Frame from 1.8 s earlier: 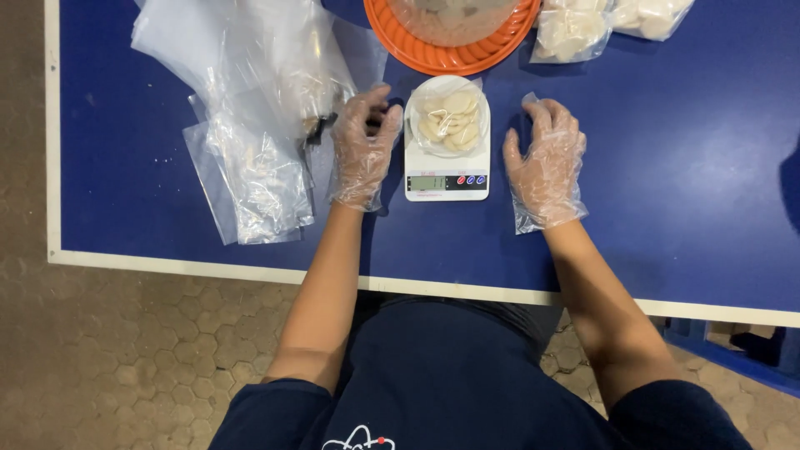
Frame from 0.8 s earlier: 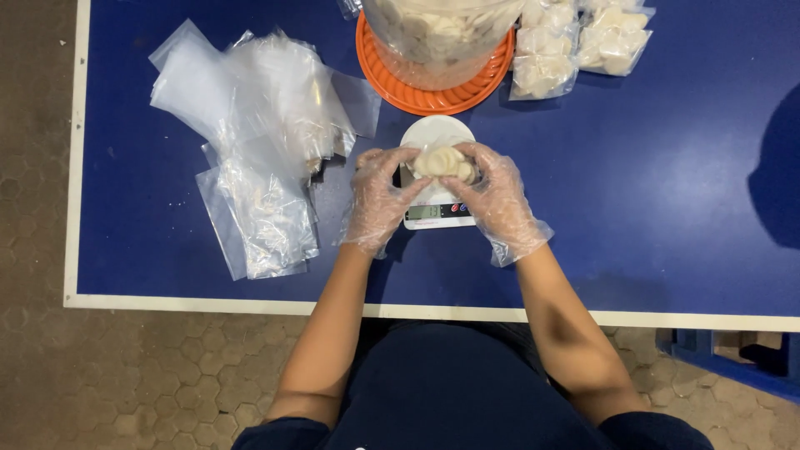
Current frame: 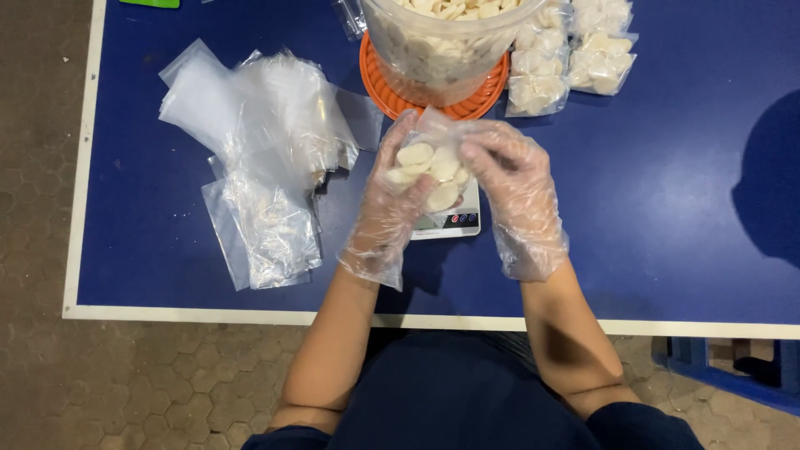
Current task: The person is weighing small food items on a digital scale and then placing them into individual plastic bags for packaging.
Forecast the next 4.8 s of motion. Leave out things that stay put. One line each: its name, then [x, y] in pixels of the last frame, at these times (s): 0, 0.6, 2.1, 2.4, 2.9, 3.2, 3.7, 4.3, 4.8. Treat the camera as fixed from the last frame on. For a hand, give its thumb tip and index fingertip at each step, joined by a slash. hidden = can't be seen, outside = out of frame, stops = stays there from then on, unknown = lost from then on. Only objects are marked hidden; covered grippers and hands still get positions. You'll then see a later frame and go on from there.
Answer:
clear plastic bag of white crackers: [430, 172] [416, 161] [413, 174] [400, 178] [358, 154] [351, 151] [390, 153] [408, 171] [364, 185]
white oval cracker: hidden hidden [455, 160] [448, 164] [476, 85] outside hidden hidden hidden
white oval cracker: hidden hidden hidden hidden [382, 148] [373, 136] [421, 142] [448, 153] [485, 99]
left hand: [440, 179]/[415, 113] [422, 167]/[401, 137] [415, 178]/[401, 151] [414, 179]/[397, 155] [376, 163]/[360, 142] [358, 148]/[353, 140] [404, 146]/[390, 135] [428, 171]/[407, 147] [385, 181]/[382, 185]
right hand: [458, 152]/[461, 136] [433, 180]/[443, 168] [417, 193]/[420, 155] [410, 189]/[413, 164] [448, 105]/[446, 93] outside [397, 180]/[428, 115] [418, 168]/[434, 135] [451, 115]/[455, 110]

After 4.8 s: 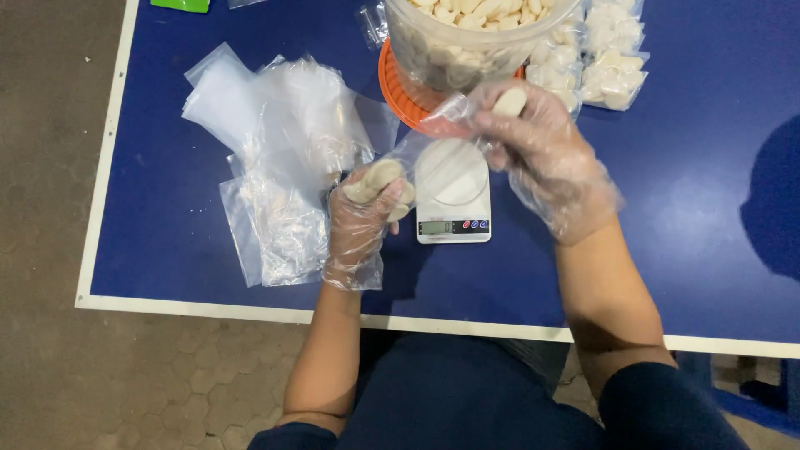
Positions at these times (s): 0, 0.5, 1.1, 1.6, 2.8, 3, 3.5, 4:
clear plastic bag of white crackers: [382, 185] [390, 179] [435, 171] [453, 180] [457, 219] [458, 215] [467, 210] [463, 219]
left hand: [405, 181]/[402, 186] [384, 172]/[381, 152] [444, 174]/[424, 148] [461, 195]/[447, 150] [462, 208]/[466, 183] [473, 209]/[474, 182] [481, 193]/[473, 164] [460, 203]/[462, 204]
right hand: [475, 118]/[479, 114] [548, 72]/[598, 19] [456, 178]/[468, 164] [457, 186]/[475, 153] [464, 210]/[469, 196] [474, 196]/[480, 184] [479, 189]/[492, 170] [488, 215]/[477, 209]

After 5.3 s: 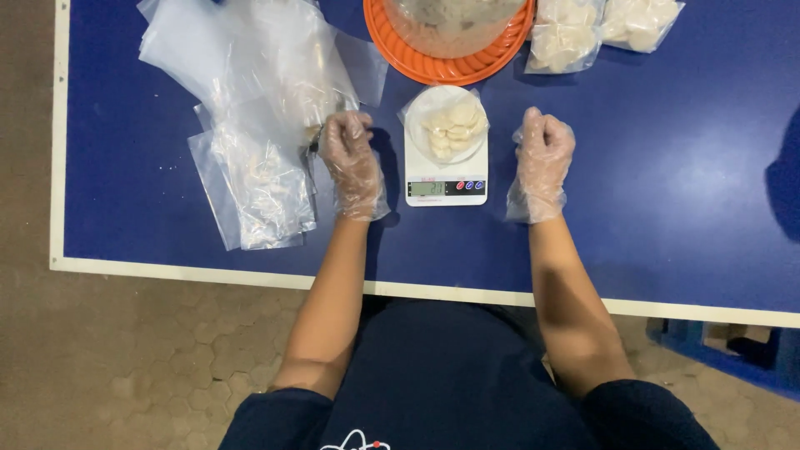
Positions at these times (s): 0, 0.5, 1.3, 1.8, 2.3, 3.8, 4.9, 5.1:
clear plastic bag of white crackers: [451, 127] [451, 127] [447, 131] [464, 147] [458, 141] [445, 179] [446, 168] [451, 174]
left hand: [351, 113]/[363, 121] [348, 124]/[368, 155] [367, 122]/[372, 146] [401, 139]/[426, 127] [449, 137]/[444, 55] [364, 153]/[432, 107] [457, 179]/[453, 144] [457, 178]/[456, 144]
right hand: [532, 109]/[520, 139] [517, 124]/[520, 160] [443, 141]/[469, 116] [469, 158]/[499, 150] [493, 176]/[565, 96] [532, 139]/[542, 131] [567, 115]/[559, 116] [610, 71]/[613, 86]

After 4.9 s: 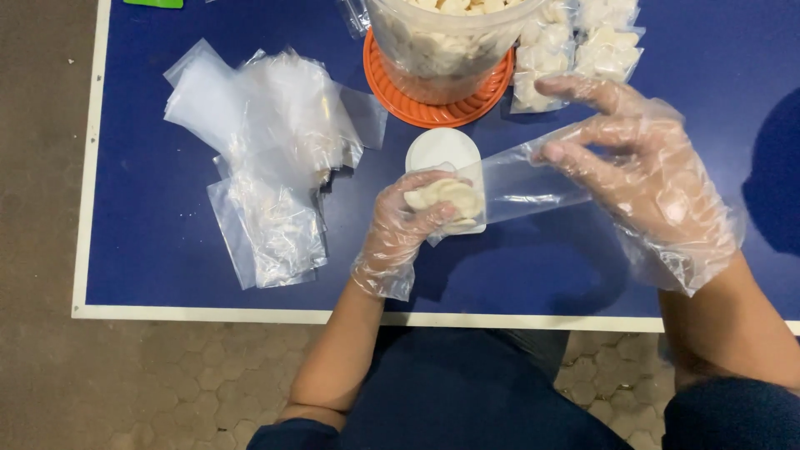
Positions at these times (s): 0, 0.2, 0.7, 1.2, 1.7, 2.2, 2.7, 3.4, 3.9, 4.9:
clear plastic bag of white crackers: [446, 200] [451, 205] [432, 184] [442, 191] [452, 191] [460, 199] [454, 200] [453, 194] [453, 194] [463, 188]
left hand: [457, 209]/[451, 178] [457, 208]/[454, 178] [428, 194]/[419, 157] [443, 200]/[424, 157] [456, 189]/[443, 157] [469, 185]/[457, 177] [446, 179]/[443, 169] [437, 160]/[441, 150] [479, 191]/[469, 163] [447, 178]/[444, 168]
right hand: [546, 150]/[540, 151] [577, 114]/[582, 125] [494, 220]/[482, 142] [458, 190]/[452, 167] [472, 185]/[463, 172] [457, 190]/[470, 176] [481, 175]/[490, 172] [484, 180]/[487, 180] [481, 174]/[483, 174] [466, 190]/[475, 162]

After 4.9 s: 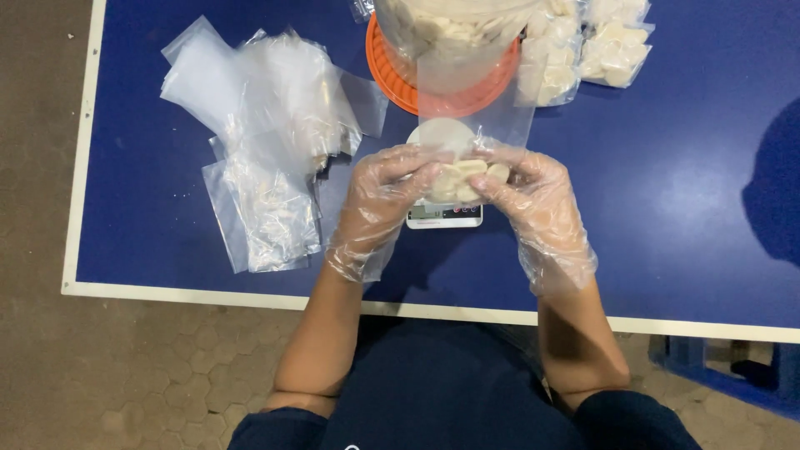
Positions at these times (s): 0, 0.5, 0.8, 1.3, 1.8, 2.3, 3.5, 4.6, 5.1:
clear plastic bag of white crackers: [462, 180] [463, 181] [457, 188] [459, 195] [451, 205] [455, 197] [462, 191] [456, 179] [461, 199]
left hand: [446, 169]/[444, 158] [454, 181]/[450, 166] [469, 180]/[466, 164] [448, 182]/[456, 167] [434, 194]/[440, 188] [435, 204]/[442, 149] [458, 195]/[459, 168] [438, 157]/[436, 151] [456, 187]/[454, 179]
right hand: [466, 182]/[475, 154] [455, 189]/[469, 161] [467, 178]/[472, 166] [480, 178]/[486, 164] [478, 189]/[480, 185] [480, 181]/[481, 184] [463, 195]/[474, 179] [465, 171]/[473, 130] [476, 180]/[470, 178]

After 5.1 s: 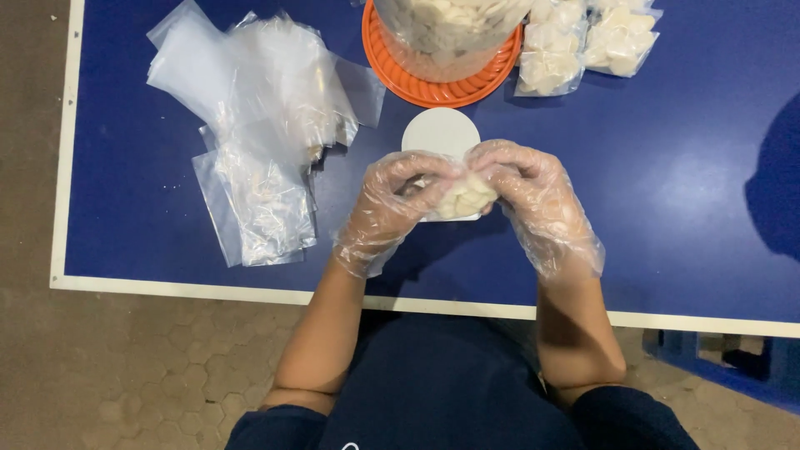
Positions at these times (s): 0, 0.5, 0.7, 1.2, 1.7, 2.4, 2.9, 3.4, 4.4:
clear plastic bag of white crackers: [461, 194] [457, 179] [453, 179] [460, 163] [496, 154] [607, 77] stops
clear plastic bag of white crackers: [549, 74] [549, 74] [549, 74] [549, 74] [549, 74] [549, 74] [549, 74] [529, 110] [463, 182]
left hand: [457, 181]/[455, 172] [467, 202]/[464, 170] [469, 204]/[460, 164] [461, 179]/[458, 152] [445, 187]/[441, 155] [338, 203]/[340, 189] [335, 199]/[341, 191] [337, 201]/[345, 196] [468, 201]/[453, 153]
right hand: [477, 174]/[471, 171] [480, 156]/[471, 152] [472, 171]/[467, 156] [463, 177]/[475, 148] [496, 164]/[516, 135] [638, 73]/[654, 58] [622, 70]/[657, 48] [525, 126]/[535, 93] [472, 192]/[477, 184]

